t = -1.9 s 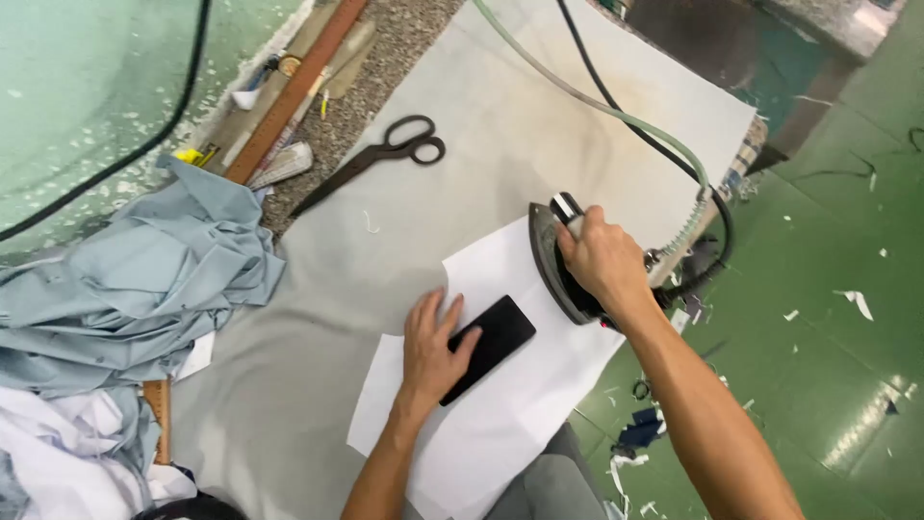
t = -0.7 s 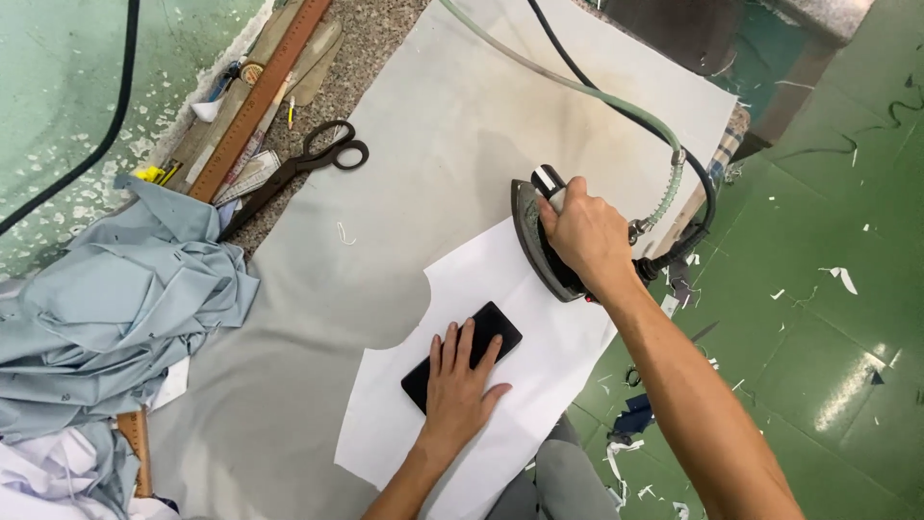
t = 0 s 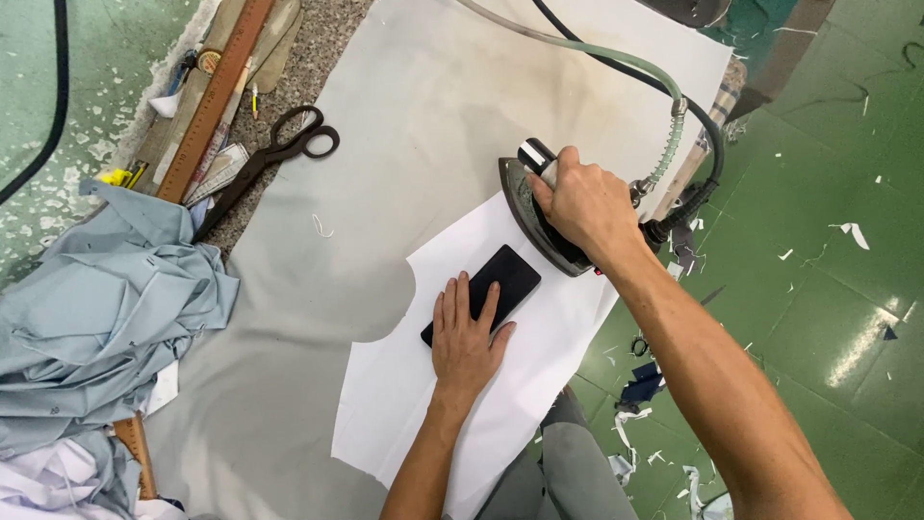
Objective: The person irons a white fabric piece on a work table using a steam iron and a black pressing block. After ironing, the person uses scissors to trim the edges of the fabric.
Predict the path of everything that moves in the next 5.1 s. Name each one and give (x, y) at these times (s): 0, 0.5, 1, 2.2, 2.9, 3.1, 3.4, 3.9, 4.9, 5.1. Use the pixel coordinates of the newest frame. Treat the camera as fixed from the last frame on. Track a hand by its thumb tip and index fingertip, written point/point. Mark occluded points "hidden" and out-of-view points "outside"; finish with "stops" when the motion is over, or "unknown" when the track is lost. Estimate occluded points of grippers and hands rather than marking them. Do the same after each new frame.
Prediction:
steam iron: (554, 217) (558, 201) (569, 101) (557, 89) (384, 432) (336, 436) (336, 409) (470, 242) (551, 106) (550, 106)
black pressing block: (481, 300) (489, 293) (523, 227) (403, 360) (458, 482) (435, 475) (418, 477) (373, 413) (362, 370) (323, 515)
left hand: (512, 323)/(496, 283) (513, 306)/(506, 275) (554, 234)/(539, 208) (434, 355)/(406, 336) (482, 472)/(456, 463) (458, 463)/(427, 454) (443, 467)/(402, 462) (399, 429)/(361, 385) (392, 379)/(349, 361) (350, 511)/(310, 512)
right hand: (528, 185)/(567, 183) (531, 166)/(568, 162) (522, 67)/(560, 48) (518, 69)/(526, 64) (379, 494)/(358, 453) (317, 494)/(308, 452) (318, 459)/(308, 427) (450, 271)/(440, 240) (601, 97)/(562, 78) (548, 289)/(536, 278)

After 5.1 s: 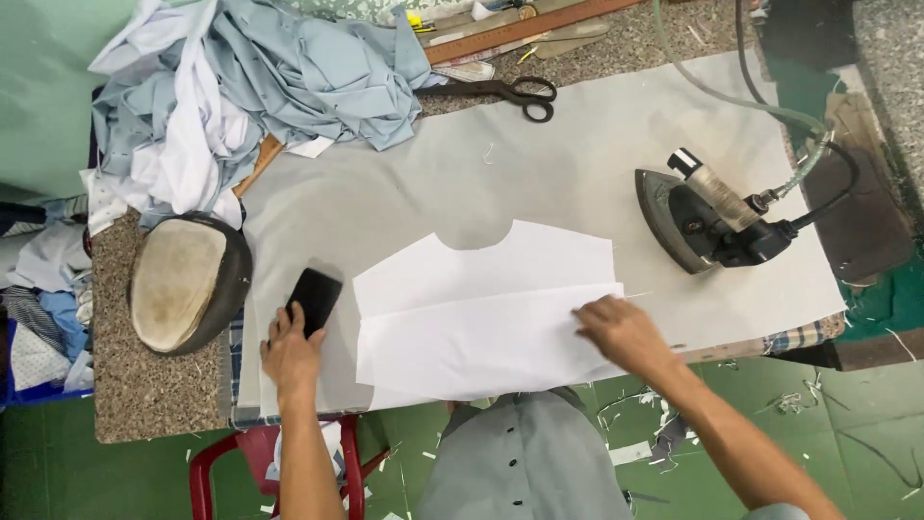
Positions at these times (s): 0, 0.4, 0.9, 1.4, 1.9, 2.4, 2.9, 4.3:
steam iron: (703, 222) (703, 222) (703, 222) (703, 222) (703, 222) (695, 232) (544, 358) (365, 372)
black pressing block: (303, 315) (284, 348) (282, 350) (280, 352) (280, 352) (280, 352) (280, 352) outside
left hand: (323, 329)/(301, 304) (311, 354)/(278, 336) (311, 356)/(275, 341) (421, 317)/(404, 288) (525, 336)/(498, 300) (650, 407)/(644, 365) (445, 376)/(418, 353) outside/(375, 504)
right hand: (580, 328)/(580, 312) (534, 374)/(537, 362) (525, 262)/(524, 240) (558, 285)/(566, 255) (714, 258)/(737, 214) (675, 201)/(699, 180) (523, 370)/(524, 337) (325, 386)/(345, 363)

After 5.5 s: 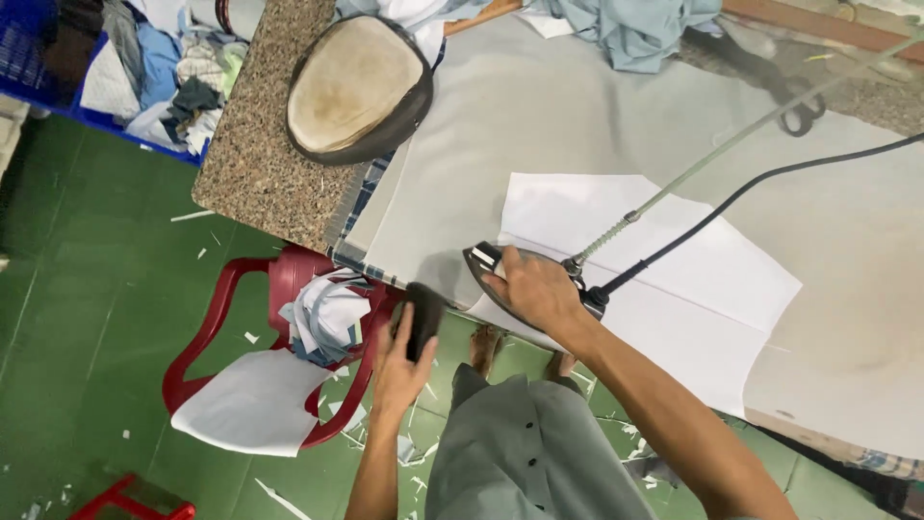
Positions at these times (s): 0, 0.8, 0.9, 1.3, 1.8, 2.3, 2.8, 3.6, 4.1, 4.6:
steam iron: (528, 292) (862, 410) (875, 401) outside outside (897, 326) (821, 372) (660, 287) (688, 267) (673, 275)
black pressing block: (414, 329) (620, 310) (648, 324) (748, 359) (746, 359) (687, 346) (638, 246) (601, 176) (516, 177) (581, 330)
left hand: (433, 341)/(408, 306) (625, 333)/(654, 309) (654, 346)/(684, 323) (722, 371)/(786, 361) (745, 385)/(785, 361) (687, 371)/(720, 356) (633, 270)/(661, 258) (601, 199)/(626, 182) (523, 203)/(534, 167) (585, 358)/(607, 333)
right hand: (488, 284)/(513, 269) (860, 389)/(881, 392) (879, 368)/(904, 379) outside (905, 357)/outside (900, 295)/(920, 295) (812, 369)/(841, 366) (631, 285)/(657, 274) (666, 289)/(701, 254) (640, 255)/(662, 250)

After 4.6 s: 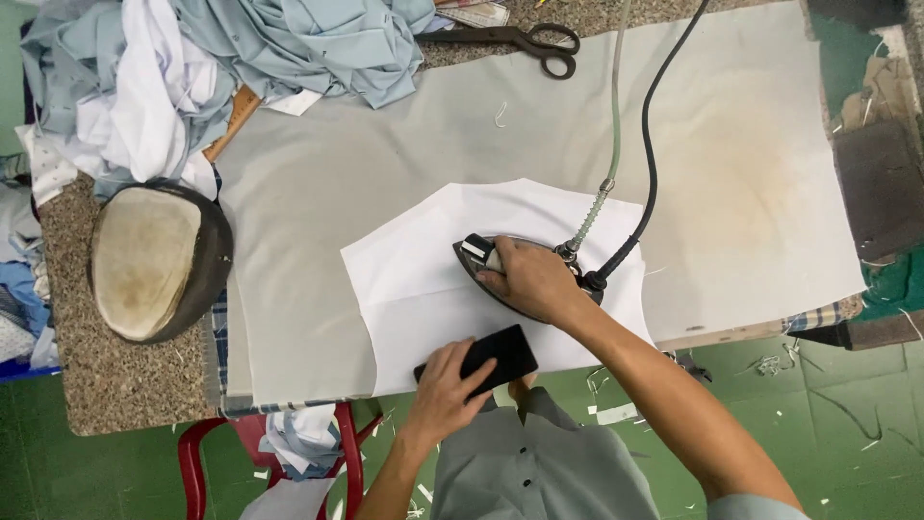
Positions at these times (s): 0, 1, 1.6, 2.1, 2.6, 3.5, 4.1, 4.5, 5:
steam iron: (520, 276) (655, 298) (593, 293) (641, 239) (646, 236) (675, 230) (779, 194) (766, 208) (752, 222)
black pressing block: (475, 364) (540, 221) (468, 281) (518, 263) (519, 205) (518, 206) (650, 239) stops
left hand: (490, 389)/(492, 359) (540, 246)/(561, 224) (475, 299)/(493, 276) (526, 283)/(543, 260) (537, 222)/(533, 189) (533, 224)/(534, 187) (679, 245)/(651, 212) (626, 307)/(595, 273) (331, 359)/(293, 367)
right hand: (481, 274)/(502, 255) (643, 296)/(677, 280) (555, 289)/(589, 285) (633, 223)/(661, 233) (639, 216)/(664, 220) (665, 203)/(687, 215) (778, 250)/(810, 197) (832, 241)/(819, 176) (743, 213)/(748, 152)

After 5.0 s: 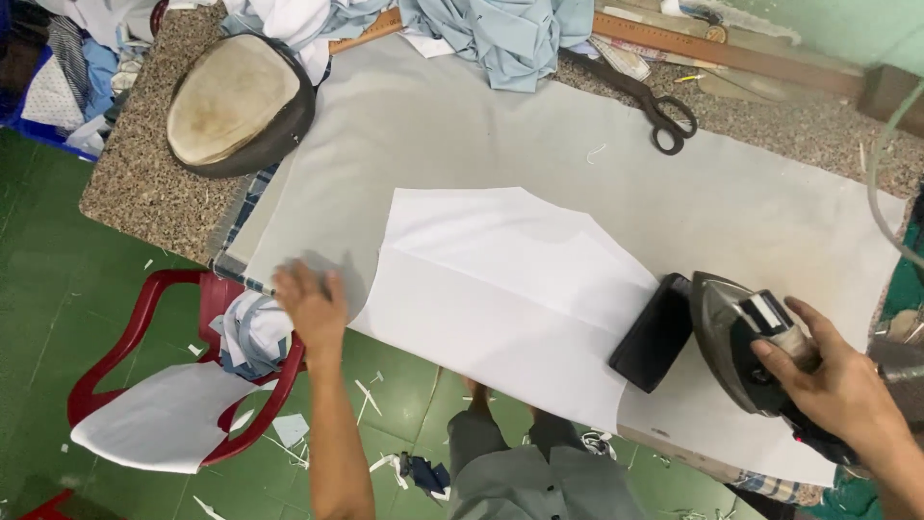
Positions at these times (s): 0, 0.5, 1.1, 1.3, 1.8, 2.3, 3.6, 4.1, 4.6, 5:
steam iron: (765, 361) (541, 340) (468, 277) (461, 273) (460, 281) (460, 278) (380, 228) (363, 223) (352, 222) (353, 222)
black pressing block: (657, 332) (657, 332) (657, 332) (657, 332) (657, 332) (630, 320) (538, 296) (529, 293) stops
left hand: (330, 274)/(294, 262) (453, 319)/(444, 279) (404, 276)/(397, 245) (390, 269)/(379, 238) (588, 391)/(580, 382) (655, 329)/(648, 347) (534, 319)/(542, 281) (522, 315)/(534, 277) (520, 318)/(533, 273) (515, 315)/(526, 275)
right hand: (762, 349)/(794, 301) (519, 359)/(518, 321) (445, 288)/(462, 261) (437, 280)/(456, 254) (432, 272)/(448, 249) (426, 272)/(447, 255) (348, 241)/(364, 214) (330, 237)/(347, 209) (317, 230)/(338, 206) (319, 230)/(338, 205)

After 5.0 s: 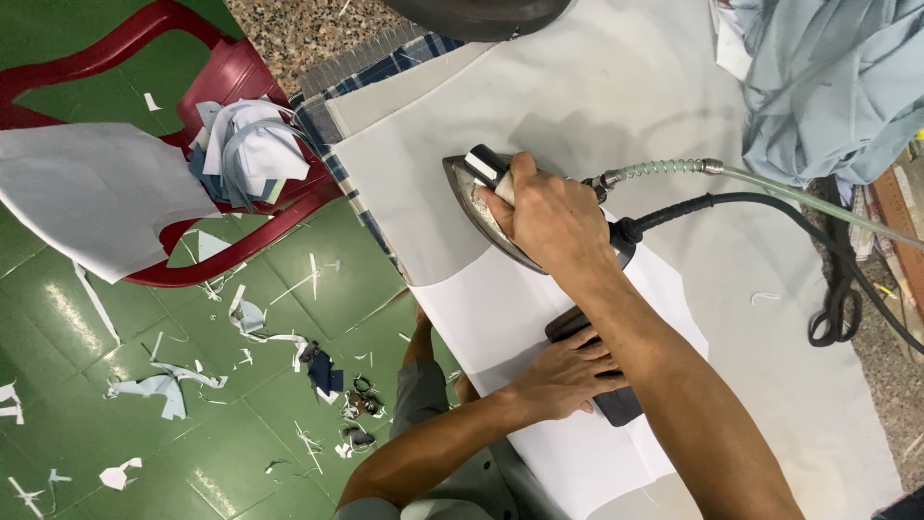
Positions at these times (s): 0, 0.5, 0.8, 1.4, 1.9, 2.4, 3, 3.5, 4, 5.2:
steam iron: (528, 217) (520, 204) (520, 186) (704, 333) (668, 330) (740, 473) outside outside outside (680, 457)
black pressing block: (598, 367) (594, 368) (590, 358) (549, 225) (535, 213) (536, 224) (636, 401) (577, 363) (619, 242) (641, 333)
left hand: (595, 410)/(632, 380) (589, 408)/(629, 382) (596, 389)/(625, 377) (574, 248)/(590, 212) (572, 232)/(575, 204) (568, 259)/(591, 232) (642, 443)/(678, 434) (587, 404)/(620, 385) (625, 283)/(670, 271) (662, 370)/(687, 354)
right hand: (485, 196)/(523, 179) (477, 185)/(513, 166) (471, 172)/(506, 149) (691, 325)/(734, 311) (660, 292)/(678, 308) (760, 450)/(764, 465) outside (772, 504)/(794, 506) outside (700, 446)/(706, 467)

